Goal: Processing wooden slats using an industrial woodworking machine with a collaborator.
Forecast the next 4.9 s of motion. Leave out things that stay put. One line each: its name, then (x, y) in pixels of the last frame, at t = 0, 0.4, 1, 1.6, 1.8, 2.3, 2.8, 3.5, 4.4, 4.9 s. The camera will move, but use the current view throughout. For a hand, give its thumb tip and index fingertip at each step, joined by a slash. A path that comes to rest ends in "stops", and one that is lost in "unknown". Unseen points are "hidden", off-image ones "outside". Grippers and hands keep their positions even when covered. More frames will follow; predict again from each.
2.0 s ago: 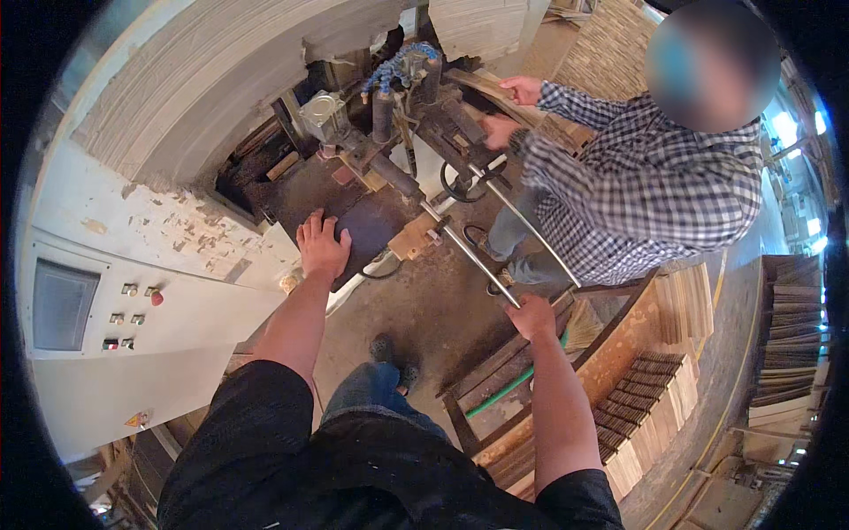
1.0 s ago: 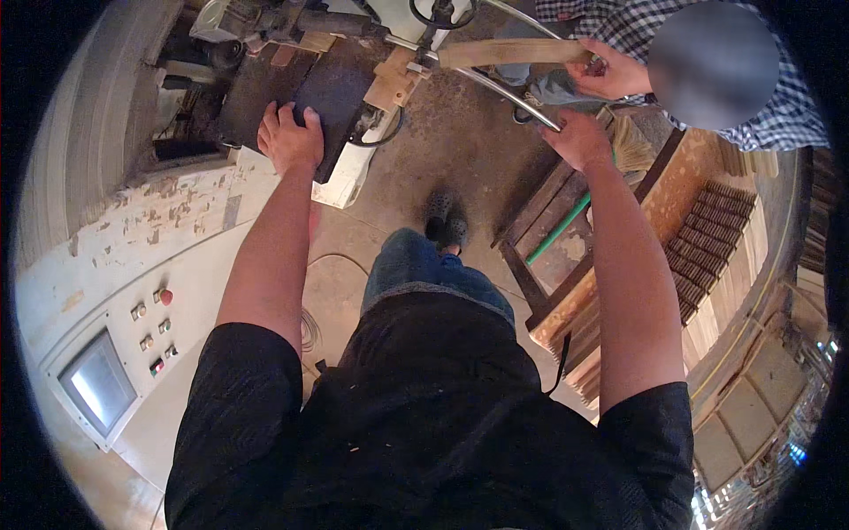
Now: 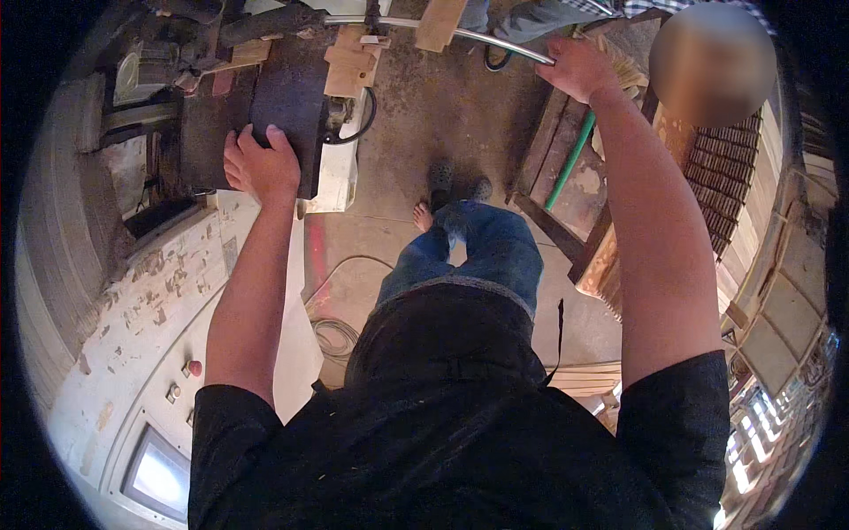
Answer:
light wooden slat: (241, 56) (241, 56) (241, 56) (241, 56) (241, 56) (241, 56) (241, 56) (227, 100) (315, 128) (443, 146)
light wooden slat: (440, 21) (440, 21) (440, 21) (440, 21) (440, 21) (440, 21) (440, 21) outside (204, 103) (257, 51)
left hand: (273, 129)/(246, 127) (273, 129)/(247, 126) (274, 129)/(247, 128) (275, 132)/(248, 130) (273, 131)/(247, 129) (274, 132)/(248, 130) (289, 124)/(258, 105) (272, 90)/(265, 66) (239, 91)/(236, 87) (267, 55)/(264, 50)
right hand: (537, 65)/(553, 55) (540, 67)/(554, 56) (540, 70)/(554, 57) (538, 71)/(554, 60) (538, 74)/(553, 63) (538, 69)/(560, 64) (539, 72)/(558, 65) (462, 23)/(462, 30) (327, 151)/(308, 117) (453, 195)/(454, 159)

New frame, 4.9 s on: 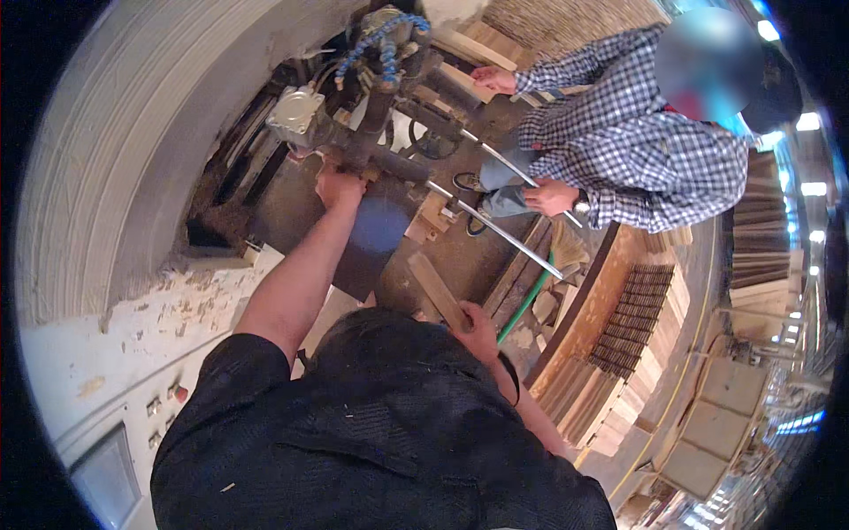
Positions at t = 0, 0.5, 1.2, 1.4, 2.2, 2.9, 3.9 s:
light wooden slat: (439, 293) (465, 263) (527, 338) (529, 355) (521, 368) (526, 383) hidden
light wooden slat: (352, 166) (328, 168) hidden hidden hidden hidden (359, 185)
left hand: (348, 170)/(345, 163) (340, 168)/(326, 175) (561, 374)/(557, 367) (570, 384)/(566, 380) (573, 385)/(584, 373) (376, 326)/(379, 310) (414, 286)/(420, 272)
right hand: (450, 330)/(456, 305) (481, 315)/(490, 300) (554, 390)/(557, 376) (550, 413)/(549, 402) (552, 433)/(559, 438) (436, 469)/(447, 461) (530, 268)/(539, 259)

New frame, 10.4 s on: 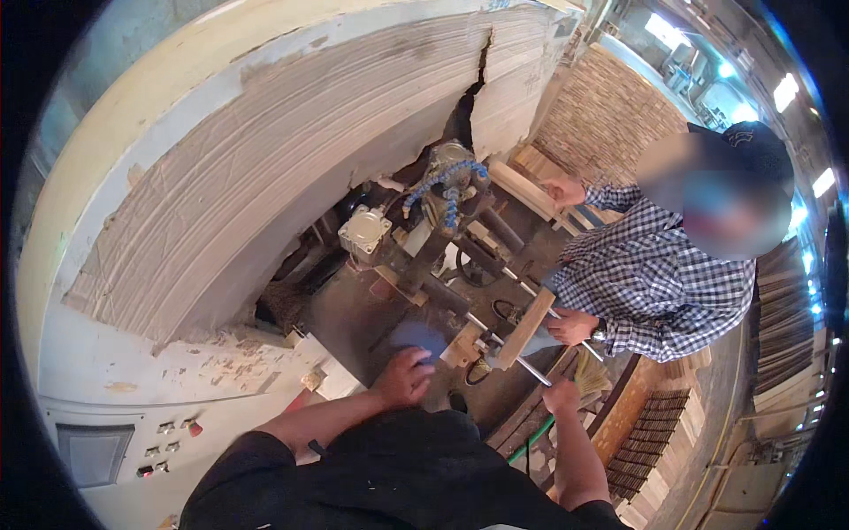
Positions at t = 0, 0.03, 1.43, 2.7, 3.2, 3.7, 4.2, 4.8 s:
light wooden slat: (401, 285) (401, 285) (383, 334) (510, 377) (588, 470) (595, 520) stops
light wooden slat: (525, 329) (525, 329) (413, 329) (386, 284) (418, 304) stops
left hand: (426, 384)/(430, 371) (426, 380)/(429, 366) (433, 356)/(432, 351) (372, 275)/(373, 272) (435, 386)/(436, 381) (429, 402)/(433, 393) (431, 395)/(432, 387) (428, 385)/(420, 379)
right hand: (545, 388)/(553, 385) (545, 388)/(553, 385) (447, 353)/(444, 342) (496, 405)/(503, 387) (550, 486)/(569, 483) (561, 519)/(570, 520) (501, 472)/(499, 474) (469, 489)/(469, 490)

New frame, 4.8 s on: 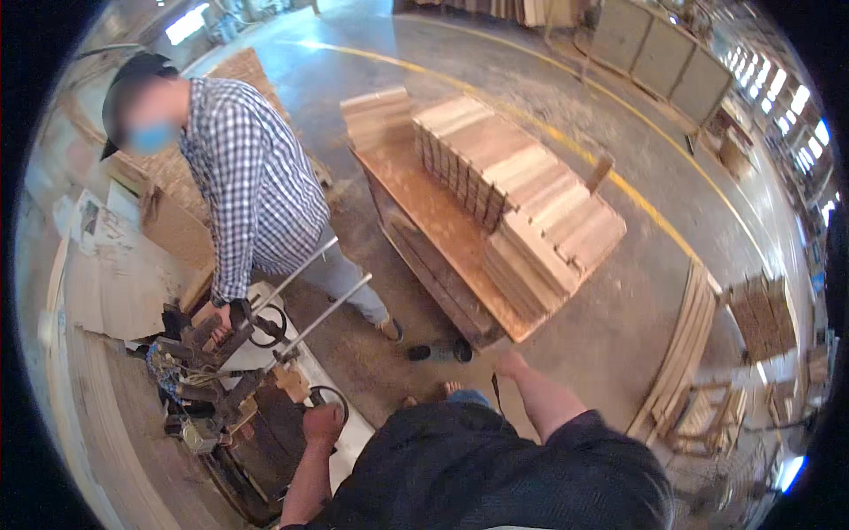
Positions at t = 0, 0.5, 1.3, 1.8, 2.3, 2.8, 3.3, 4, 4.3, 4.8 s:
right hand: (493, 368)/(498, 366) (515, 375)/(517, 374) (476, 386)/(471, 379) (434, 410)/(415, 415) (465, 401)/(462, 411) (511, 384)/(513, 389) (483, 368)/(481, 372) (478, 374)/(475, 385) (511, 379)/(508, 385) (513, 380)/(512, 381)

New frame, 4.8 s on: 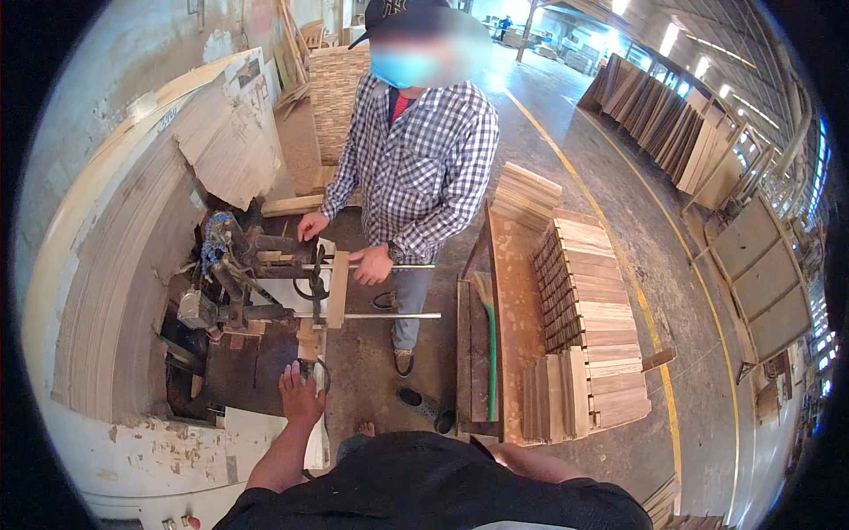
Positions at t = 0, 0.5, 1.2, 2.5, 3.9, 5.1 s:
light wooden slat: (243, 329) (243, 329) (243, 329) (243, 329) (239, 369) (321, 385)
light wooden slat: (337, 289) (337, 289) (337, 289) (304, 287) (239, 346) (245, 327)
left hand: (321, 393)/(311, 384) (323, 393)/(312, 385) (325, 391)/(315, 380) (324, 382)/(315, 371) (300, 371)/(297, 363) (267, 330)/(258, 333)
right hand: (470, 473)/(467, 474) (473, 471)/(472, 468) (410, 383)/(412, 379) (345, 306)/(359, 292) (315, 362)/(306, 335) (362, 404)/(353, 381)

